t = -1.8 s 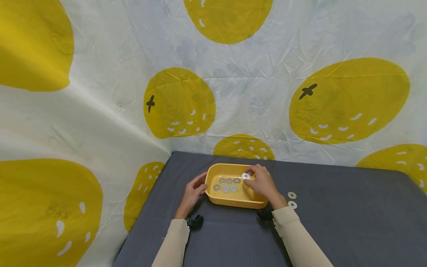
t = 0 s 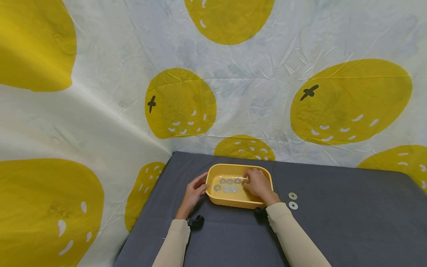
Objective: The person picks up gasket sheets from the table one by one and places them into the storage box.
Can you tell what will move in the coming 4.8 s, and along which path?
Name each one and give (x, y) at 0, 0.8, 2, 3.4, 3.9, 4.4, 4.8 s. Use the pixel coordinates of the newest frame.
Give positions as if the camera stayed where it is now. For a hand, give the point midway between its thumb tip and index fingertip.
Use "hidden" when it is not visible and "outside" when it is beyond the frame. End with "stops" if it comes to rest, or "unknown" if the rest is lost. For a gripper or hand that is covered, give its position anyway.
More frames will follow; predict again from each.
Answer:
silver ring gasket: (293, 196) (293, 196) (292, 195) (290, 184) (280, 179) (274, 176) (270, 176)
right hand: (248, 183) (273, 171) (298, 196) (292, 187) (282, 182) (276, 178) (273, 177)

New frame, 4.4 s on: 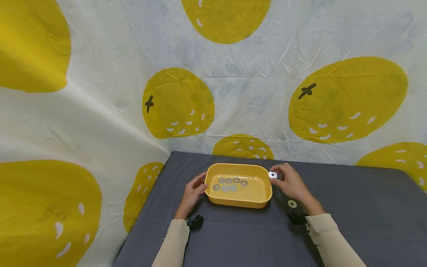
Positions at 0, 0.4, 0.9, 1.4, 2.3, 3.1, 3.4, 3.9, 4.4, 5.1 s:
silver ring gasket: (273, 174) (269, 175) (259, 177) (247, 179) (231, 185) (224, 190) (222, 190) (220, 191) (220, 195) (220, 195)
right hand: (275, 177) (271, 176) (261, 179) (250, 181) (234, 189) (225, 192) (224, 193) (222, 194) (229, 186) (283, 184)

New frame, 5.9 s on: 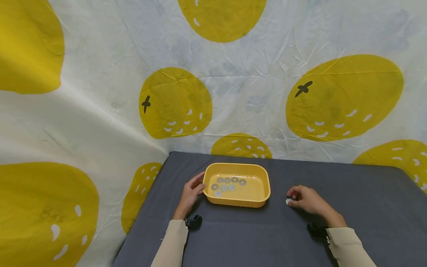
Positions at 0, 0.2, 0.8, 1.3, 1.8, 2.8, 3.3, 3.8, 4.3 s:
silver ring gasket: (289, 202) (289, 202) (290, 201) (289, 201) (288, 200) (285, 193) (283, 192) (280, 187) (271, 180)
right hand: (293, 202) (293, 203) (294, 204) (293, 204) (290, 202) (287, 195) (286, 195) (283, 189) (274, 182)

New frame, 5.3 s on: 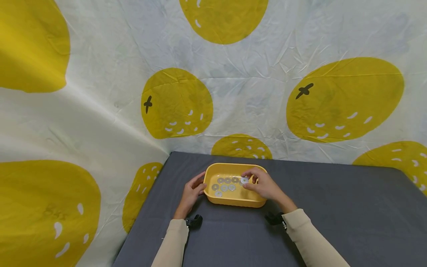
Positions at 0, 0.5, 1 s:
silver ring gasket: (244, 181) (236, 185) (233, 188)
right hand: (247, 183) (238, 188) (235, 192)

